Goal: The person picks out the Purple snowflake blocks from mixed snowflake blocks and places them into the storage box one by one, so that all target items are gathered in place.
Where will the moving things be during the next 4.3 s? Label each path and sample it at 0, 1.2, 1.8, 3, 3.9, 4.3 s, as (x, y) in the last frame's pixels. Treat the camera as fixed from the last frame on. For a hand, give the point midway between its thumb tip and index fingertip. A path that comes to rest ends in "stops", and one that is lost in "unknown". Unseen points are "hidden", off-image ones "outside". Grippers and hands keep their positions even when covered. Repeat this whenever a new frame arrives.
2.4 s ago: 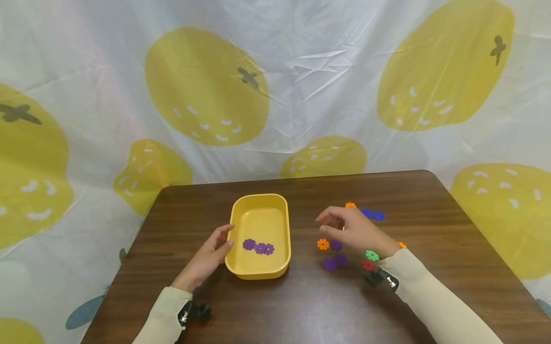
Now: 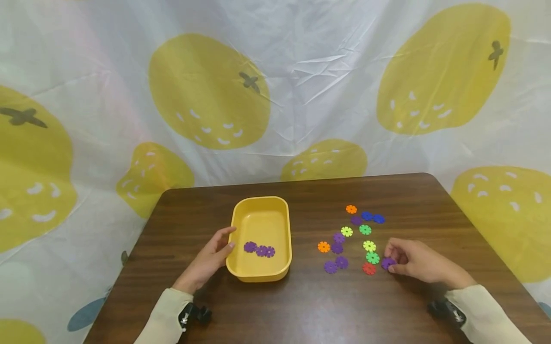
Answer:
purple snowflake block: (388, 264) (355, 223) (327, 213) (269, 218) (262, 243) (262, 243)
right hand: (383, 259) (350, 221) (324, 210) (272, 216) (266, 222) (271, 217)

